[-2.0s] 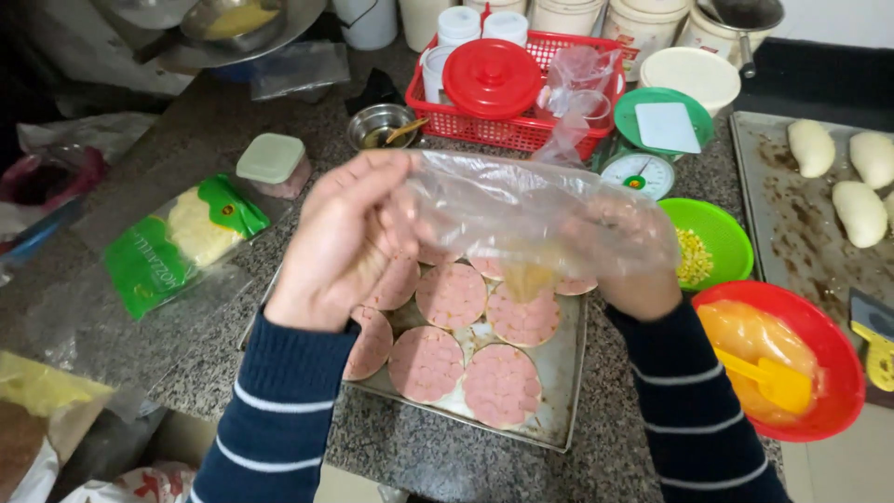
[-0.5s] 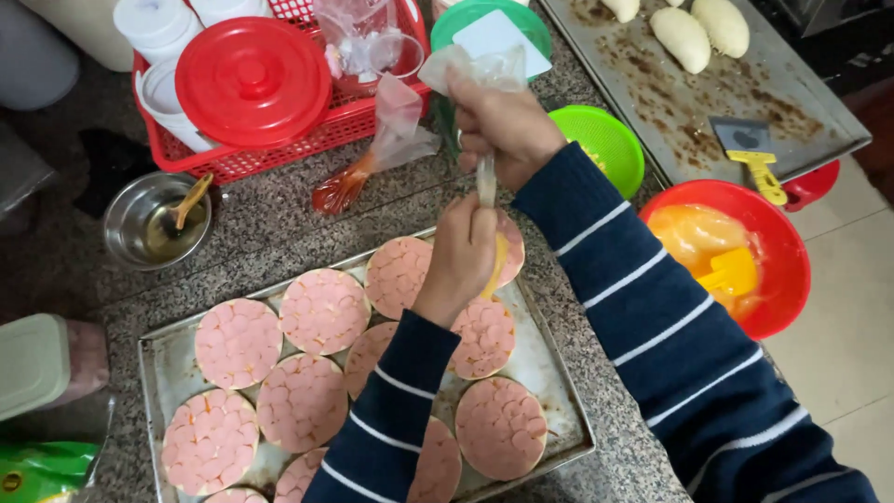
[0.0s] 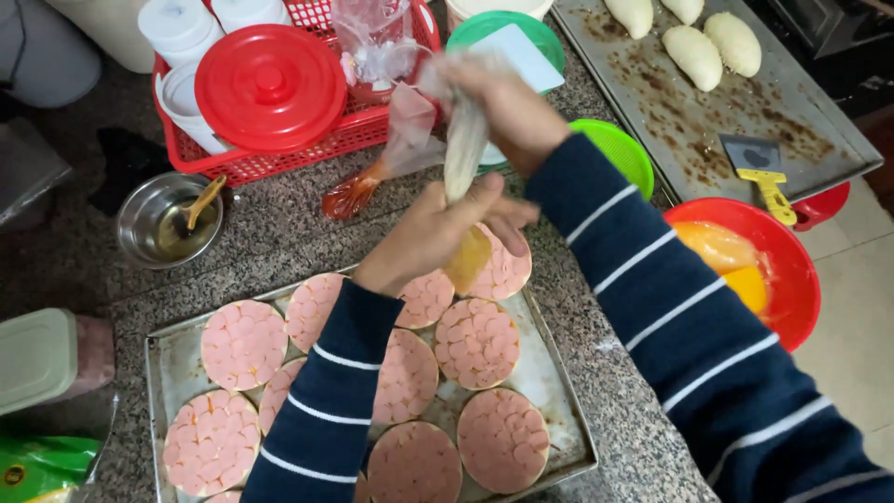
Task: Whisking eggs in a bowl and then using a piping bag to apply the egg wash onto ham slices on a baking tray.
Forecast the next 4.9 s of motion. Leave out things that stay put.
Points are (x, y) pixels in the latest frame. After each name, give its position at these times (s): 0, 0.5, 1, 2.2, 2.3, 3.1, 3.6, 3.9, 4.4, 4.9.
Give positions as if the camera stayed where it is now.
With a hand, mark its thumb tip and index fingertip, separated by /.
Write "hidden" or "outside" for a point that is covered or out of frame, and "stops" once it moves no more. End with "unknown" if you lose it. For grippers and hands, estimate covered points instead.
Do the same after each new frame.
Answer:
clear piping bag with yellow filling: (461, 189) (449, 228) (456, 215) (472, 244) (454, 230) (431, 264) (363, 240) (369, 255) (353, 250) (365, 296)
left hand: (502, 179)/(527, 222) (458, 187)/(467, 176) (464, 171)/(470, 215) (490, 213)/(486, 222) (473, 203)/(462, 195) (446, 225)/(457, 250) (358, 202)/(398, 242) (373, 219)/(408, 250) (356, 206)/(383, 230) (339, 262)/(377, 256)
right hand: (429, 63)/(424, 83) (447, 245)/(447, 202) (555, 310)/(552, 307) (548, 320)/(542, 311) (549, 320)/(543, 311) (555, 318)/(549, 308) (559, 318)/(557, 308) (564, 302)/(552, 296) (520, 322)/(509, 320) (507, 330)/(496, 329)

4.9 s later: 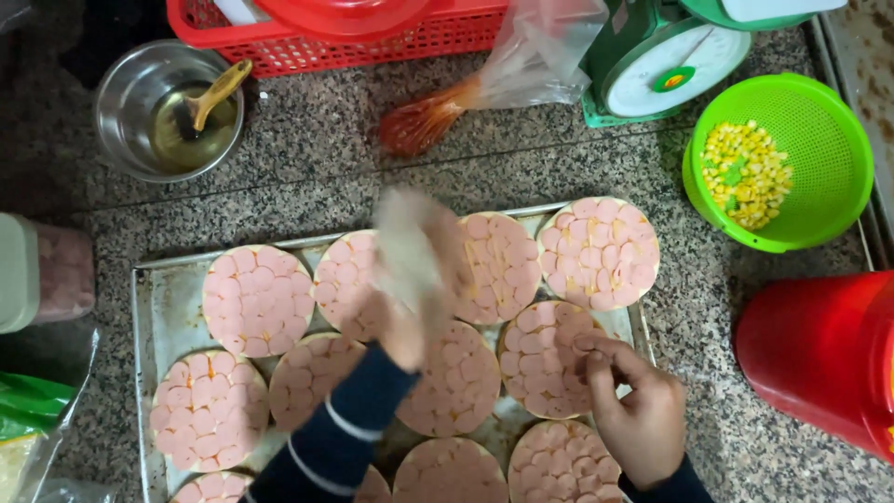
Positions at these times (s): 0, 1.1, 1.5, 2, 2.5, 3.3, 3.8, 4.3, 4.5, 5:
clear piping bag with yellow filling: (416, 263) (278, 256) (336, 248) (320, 250) (250, 263) (193, 281) (199, 304) (133, 305) (103, 292) (134, 304)
left hand: (392, 214)/(438, 211) (275, 197)/(322, 265) (355, 198)/(370, 240) (306, 233)/(320, 231) (261, 206)/(278, 221) (196, 228)/(243, 265) (181, 277)/(212, 255) (127, 254)/(123, 247) (98, 241)/(129, 255) (125, 250)/(168, 262)
right hand: (599, 353)/(581, 344) (550, 355)/(537, 352) (538, 359)/(522, 354) (513, 351)/(500, 347) (506, 354)/(491, 352) (459, 351)/(449, 349) (432, 346)/(429, 339) (422, 345)/(418, 343) (413, 350)/(410, 346) (415, 362)/(412, 357)

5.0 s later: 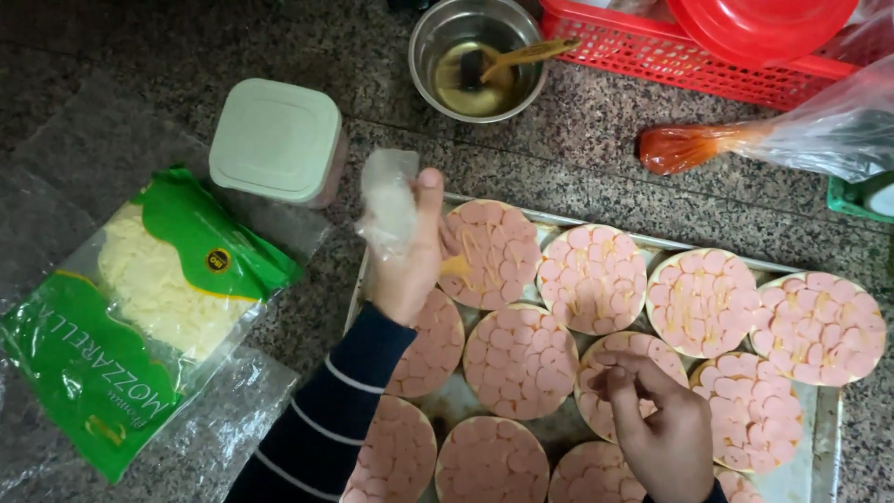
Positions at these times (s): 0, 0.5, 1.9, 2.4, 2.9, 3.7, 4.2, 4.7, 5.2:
clear piping bag with yellow filling: (401, 219) (443, 140) (325, 274) (289, 291) (282, 337) (221, 432) outside outside outside
left hand: (430, 170)/(434, 193) (420, 130)/(441, 85) (346, 225)/(327, 216) (310, 246)/(304, 253) (293, 283)/(284, 277) (124, 394)/(183, 433) (260, 426)/(307, 496) (416, 452)/outside outside
right hand: (620, 368)/(601, 361) (632, 366)/(613, 358) (573, 394)/(558, 387) (562, 387)/(547, 375) (558, 395)/(543, 389) (556, 415)/(537, 408) outside outside outside

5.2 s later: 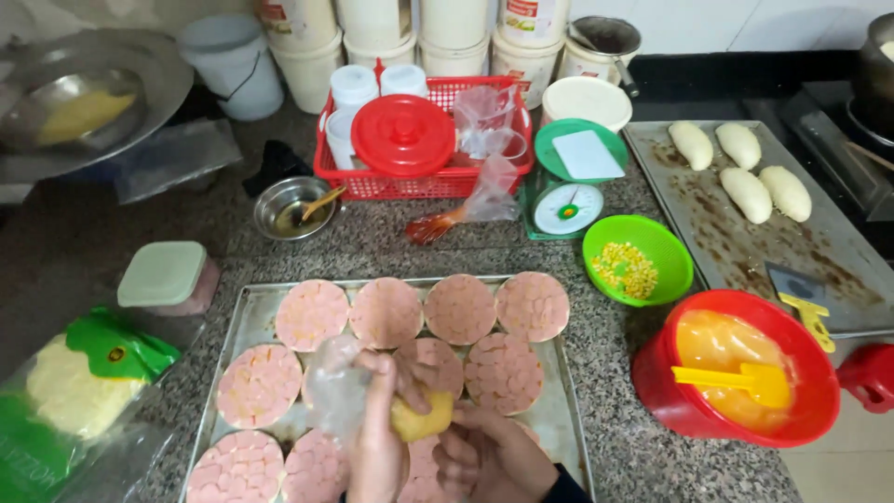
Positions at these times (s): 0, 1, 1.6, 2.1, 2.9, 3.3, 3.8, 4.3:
clear piping bag with yellow filling: (384, 402) (507, 320) (529, 340) (574, 353) (529, 387) (422, 429) (208, 439) (169, 470)
left hand: (381, 361)/(410, 409) (499, 360)/(500, 320) (530, 349)/(547, 362) (586, 392)/(587, 417) (556, 412)/(571, 450) (417, 386)/(432, 399) (220, 383)/(234, 432) (126, 422)/(162, 479)
right hand: (449, 409)/(456, 429) (533, 291)/(547, 257) (516, 284)/(495, 302) (559, 273)/(562, 315) (500, 309)/(517, 351) (448, 382)/(445, 392) (321, 446)/(322, 421) (296, 476)/(295, 463)

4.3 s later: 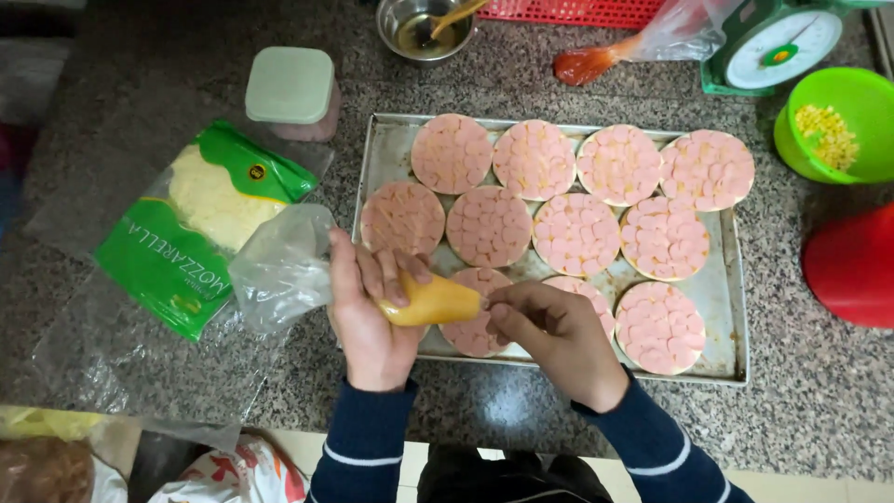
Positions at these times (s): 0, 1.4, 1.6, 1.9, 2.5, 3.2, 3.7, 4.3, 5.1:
clear piping bag with yellow filling: (370, 286) (376, 267) (414, 259) (427, 297) outside outside outside hidden outside
left hand: (330, 234)/(370, 294) (353, 218)/(387, 279) (402, 210)/(425, 272) (416, 260)/(449, 328) outside/(464, 490) outside outside outside unknown
right hand: (488, 308)/(480, 297) (510, 298)/(505, 306) (529, 303)/(528, 316) (543, 331)/(542, 338) outside outside outside unknown

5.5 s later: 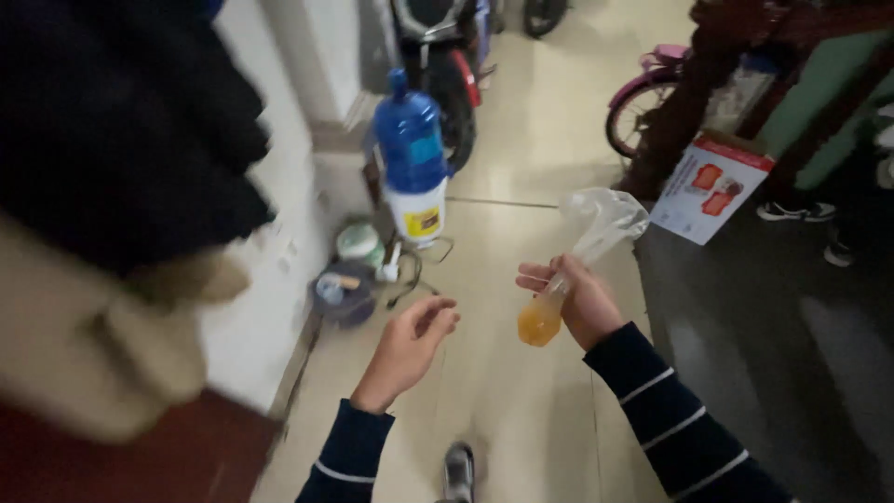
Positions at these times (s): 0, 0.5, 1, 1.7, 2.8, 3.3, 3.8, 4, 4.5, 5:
clear piping bag with yellow filling: (573, 268) (633, 111) outside outside outside outside outside outside outside outside
left hand: (451, 312)/(453, 306) (598, 121)/(599, 122) (550, 10)/(550, 12) outside outside outside outside outside outside outside
right hand: (562, 261)/(556, 274) (630, 107)/(620, 115) outside outside outside outside outside outside outside outside

